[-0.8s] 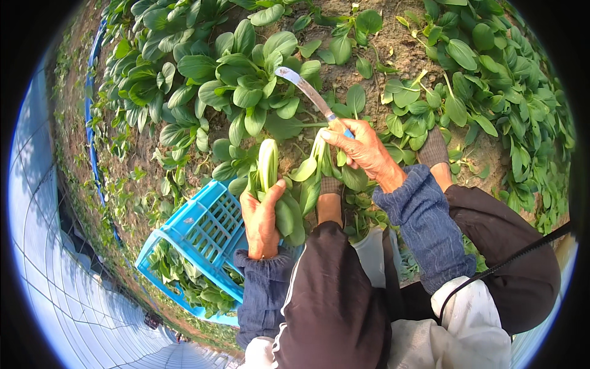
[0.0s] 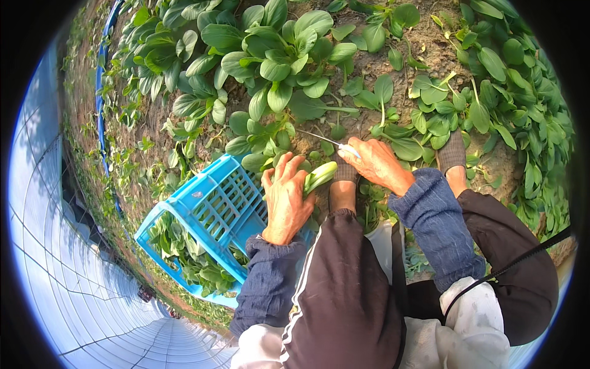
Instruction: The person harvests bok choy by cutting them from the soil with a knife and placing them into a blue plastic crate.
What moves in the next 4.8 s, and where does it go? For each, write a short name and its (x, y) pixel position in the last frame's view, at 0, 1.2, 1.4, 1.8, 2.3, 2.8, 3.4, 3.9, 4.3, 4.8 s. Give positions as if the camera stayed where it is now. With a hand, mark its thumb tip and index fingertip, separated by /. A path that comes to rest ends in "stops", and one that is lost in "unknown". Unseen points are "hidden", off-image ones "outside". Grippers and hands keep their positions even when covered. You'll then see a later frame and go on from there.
curved knife with blue handle: (330, 141) (309, 163) (320, 155) (331, 105) (332, 107) (321, 113) (330, 101) (316, 113) (316, 128) (318, 111)
bunch of bok choy: (312, 180) (285, 179) (280, 184) (268, 184) (319, 179) (314, 180) (298, 185) (312, 181) (318, 180) (316, 181)
left hand: (306, 192)/(304, 177) (287, 194)/(280, 181) (286, 192)/(278, 179) (284, 189)/(276, 171) (334, 192)/(321, 167) (327, 191)/(324, 171) (300, 187)/(300, 168) (328, 187)/(317, 169) (324, 191)/(324, 177) (326, 194)/(325, 179)
right hand: (340, 153)/(354, 152) (315, 171)/(327, 172) (329, 164)/(341, 174) (337, 141)/(338, 143) (337, 156)/(334, 151) (336, 159)/(332, 153) (340, 148)/(335, 141) (327, 156)/(331, 151) (338, 165)/(339, 158) (333, 152)/(333, 148)

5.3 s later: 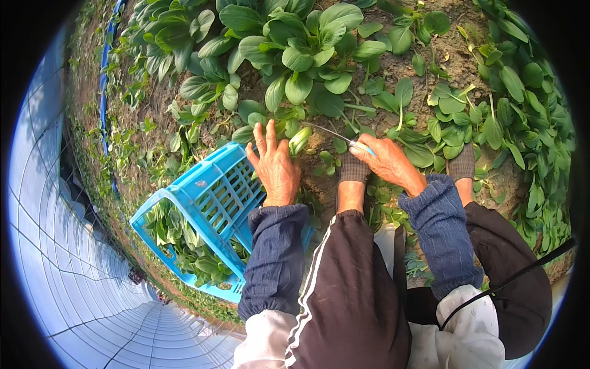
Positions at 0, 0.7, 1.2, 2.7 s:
curved knife with blue handle: (339, 136) (320, 134) (330, 134) (387, 100)
bunch of bok choy: (295, 146) (289, 150) (280, 156) (346, 148)
left hand: (291, 164)/(287, 144) (287, 167)/(283, 149) (290, 166)/(283, 150) (330, 158)/(339, 138)
right hand: (351, 152)/(359, 150) (323, 141)/(335, 141) (340, 147)/(350, 151) (393, 127)/(397, 136)

